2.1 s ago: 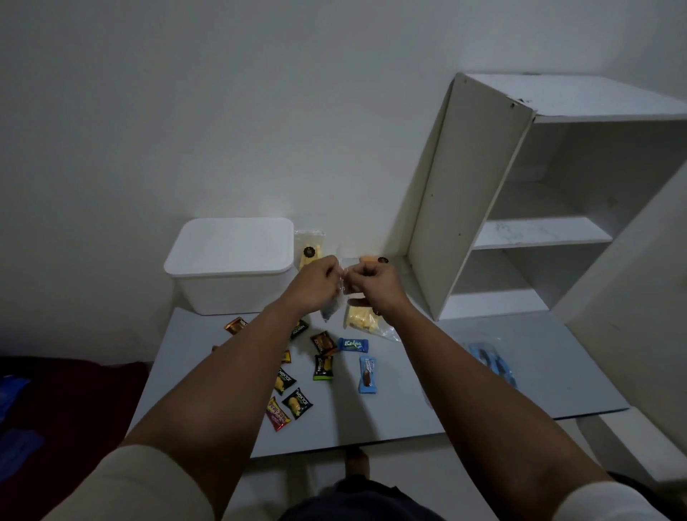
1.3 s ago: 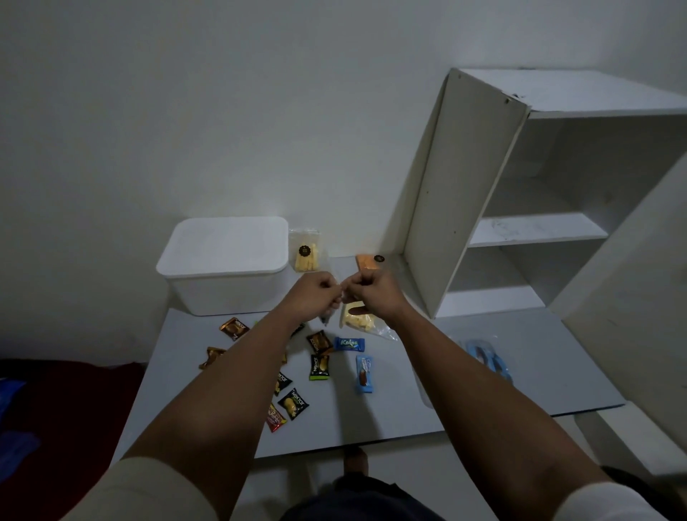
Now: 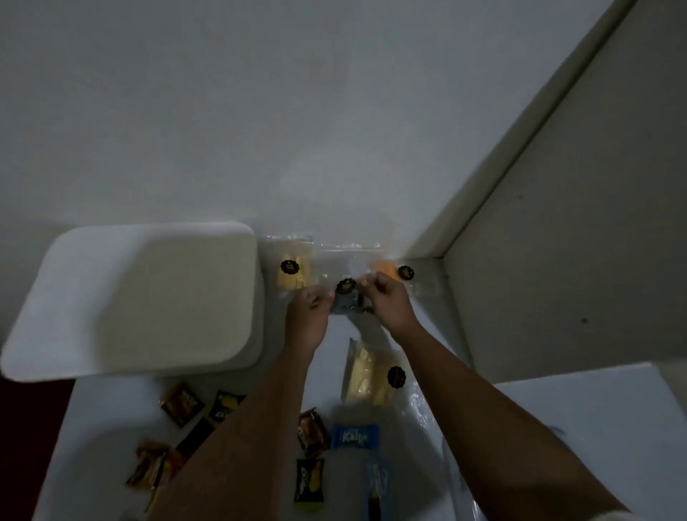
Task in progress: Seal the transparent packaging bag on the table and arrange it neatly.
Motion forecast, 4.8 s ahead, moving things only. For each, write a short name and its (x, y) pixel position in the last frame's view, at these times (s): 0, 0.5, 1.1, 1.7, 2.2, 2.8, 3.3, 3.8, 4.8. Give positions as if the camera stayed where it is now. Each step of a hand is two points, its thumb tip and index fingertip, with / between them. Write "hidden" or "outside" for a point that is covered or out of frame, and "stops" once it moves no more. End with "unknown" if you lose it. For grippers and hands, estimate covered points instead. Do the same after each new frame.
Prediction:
clear zip bag of dark snacks: (347, 284) (334, 262) stops
clear zip bag of orange snacks: (401, 273) (401, 273) (405, 274) (410, 322) (323, 462) outside outside outside outside
left hand: (329, 292)/(328, 291) (328, 282)/(318, 282) (399, 294)/(391, 284) (403, 303)/(395, 318) (300, 427)/(304, 442) outside outside outside outside
right hand: (363, 283)/(357, 286) (362, 264)/(358, 257) (433, 282)/(438, 280) (417, 303)/(417, 299) (317, 451)/(314, 442) outside outside outside outside

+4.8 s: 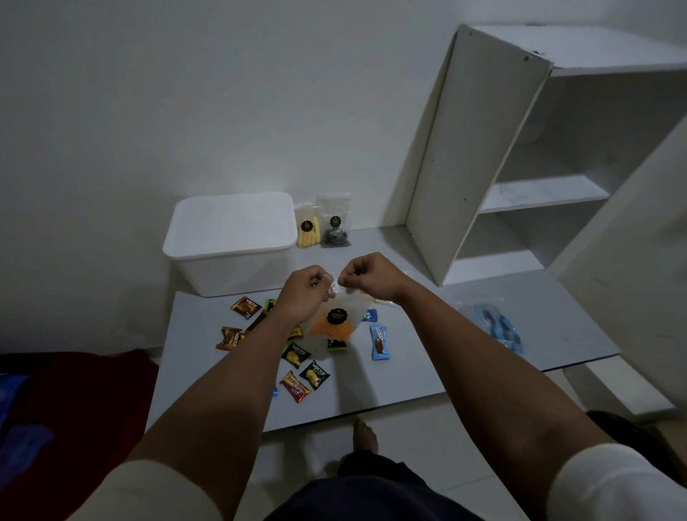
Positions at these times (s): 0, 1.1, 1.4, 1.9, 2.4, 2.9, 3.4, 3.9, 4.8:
clear zip bag of orange snacks: (337, 315) (335, 302) (332, 294) (331, 293) (342, 296) (346, 297) (348, 300) (343, 305) (340, 295)
left hand: (327, 278)/(331, 287) (332, 269)/(332, 278) (329, 262)/(332, 269) (334, 262)/(338, 269) (340, 264)/(344, 270) (331, 264)/(340, 271) (333, 267)/(341, 278) (332, 269)/(339, 281) (330, 258)/(334, 265)
right hand: (344, 282)/(342, 284) (349, 274)/(350, 277) (352, 267)/(353, 271) (358, 264)/(356, 269) (356, 267)/(353, 271) (355, 269)/(355, 273) (356, 271)/(357, 277) (349, 277)/(351, 282) (339, 267)/(337, 267)

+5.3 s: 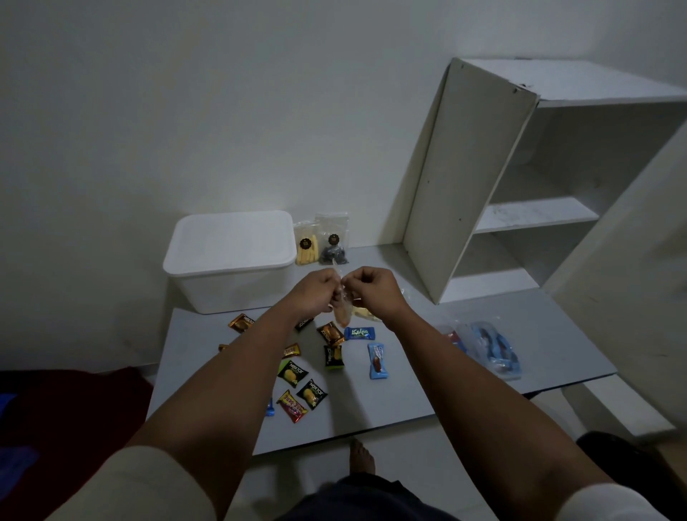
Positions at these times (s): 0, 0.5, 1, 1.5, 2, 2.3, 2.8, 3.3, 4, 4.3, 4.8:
clear zip bag of orange snacks: (342, 304) (345, 304) (344, 294) (356, 279) (372, 242) (370, 241) (359, 241) stops
larger clear zip bag of pale yellow snacks: (366, 313) (366, 313) (366, 313) (366, 313) (366, 313) (366, 313) (366, 313) (379, 311) (370, 301) (369, 290) (346, 315)
left hand: (336, 278)/(339, 290) (344, 276)/(345, 291) (342, 278)/(341, 290) (353, 265)/(357, 270) (363, 243)/(364, 247) (365, 237)/(366, 239) (353, 247)/(347, 249) (367, 283)/(357, 278) (369, 290)/(344, 280) (353, 282)/(334, 278) (345, 281)/(351, 290)
right hand: (348, 282)/(347, 288) (352, 276)/(350, 283) (354, 291)/(351, 291) (365, 275)/(362, 275) (389, 221)/(385, 226) (378, 246)/(376, 246) (370, 246)/(368, 244) (403, 279)/(408, 284) (396, 282)/(397, 285) (381, 259)/(376, 261) (353, 284)/(352, 275)

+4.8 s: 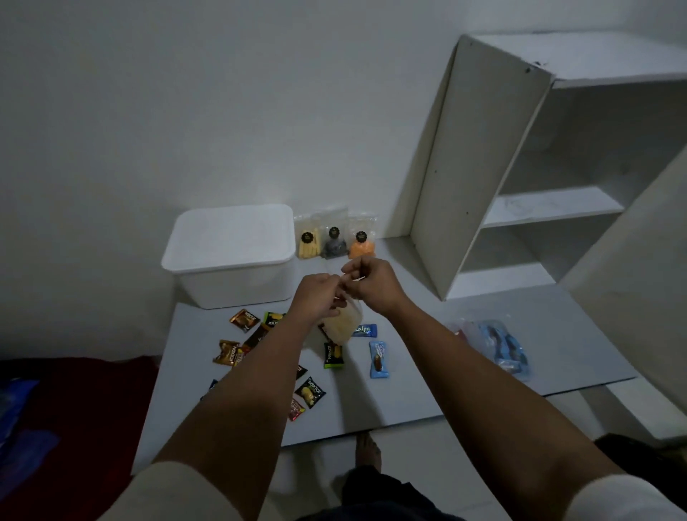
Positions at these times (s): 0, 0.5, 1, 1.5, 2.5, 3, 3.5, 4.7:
larger clear zip bag of pale yellow snacks: (341, 316) (336, 316) (339, 321) (332, 330) (339, 329) (338, 326) (333, 321) (336, 319)
left hand: (338, 281)/(344, 290) (324, 295)/(319, 321) (329, 284)/(333, 294) (329, 285)/(334, 296) (337, 287)/(340, 294) (337, 286)/(338, 292) (338, 283)/(333, 283) (329, 280)/(331, 284)
right hand: (347, 284)/(345, 275) (361, 283)/(358, 278) (355, 283)/(352, 281) (349, 294)/(352, 296) (358, 295)/(361, 297) (360, 293)/(362, 296) (361, 288)/(365, 291) (356, 284)/(357, 290)

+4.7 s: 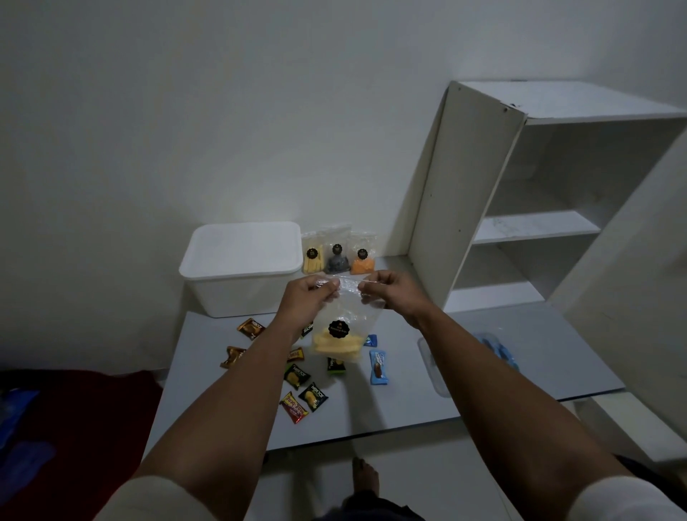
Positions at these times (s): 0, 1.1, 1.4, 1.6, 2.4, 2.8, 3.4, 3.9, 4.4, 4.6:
larger clear zip bag of pale yellow snacks: (341, 320) (350, 329) (350, 331) (353, 326) (359, 308) (354, 299) (345, 291) (365, 294) (382, 276) (391, 267)
left hand: (337, 282)/(338, 287) (348, 284)/(353, 297) (345, 285)/(350, 297) (346, 277)/(338, 283) (352, 272)/(353, 282) (344, 272)/(346, 280) (348, 284)/(344, 294) (361, 286)/(363, 279) (373, 266)/(376, 270) (384, 255)/(385, 258)
right hand: (361, 286)/(361, 291) (365, 296)/(367, 299) (361, 297)/(363, 301) (365, 289)/(370, 295) (356, 279)/(354, 282) (359, 278)/(358, 281) (357, 286)/(356, 288) (380, 285)/(378, 290) (401, 252)/(400, 252) (398, 262)/(398, 263)

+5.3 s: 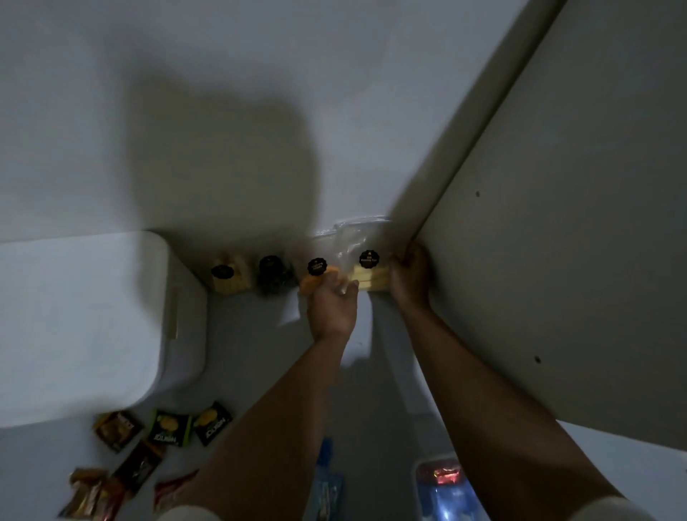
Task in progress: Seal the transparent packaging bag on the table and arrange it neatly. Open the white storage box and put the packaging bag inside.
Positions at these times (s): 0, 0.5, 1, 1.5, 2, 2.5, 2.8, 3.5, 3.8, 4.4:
white storage box lid: (75, 325) (75, 325) (75, 325) (34, 326) outside (293, 352) (319, 387) (319, 353) (320, 361) (321, 392)
left hand: (352, 283)/(344, 282) (269, 316)/(273, 318) outside outside outside (171, 347)/(172, 323) (234, 405)/(231, 385) (260, 360)/(239, 336) (266, 403)/(239, 365) (301, 472)/(289, 426)
right hand: (390, 261)/(398, 246) (344, 321)/(345, 309) (129, 330)/(161, 323) (125, 329)/(143, 319) (119, 305)/(144, 287) (404, 370)/(402, 365) (412, 387)/(408, 376) (384, 361)/(407, 334) (380, 379)/(405, 350) (408, 449)/(417, 419)

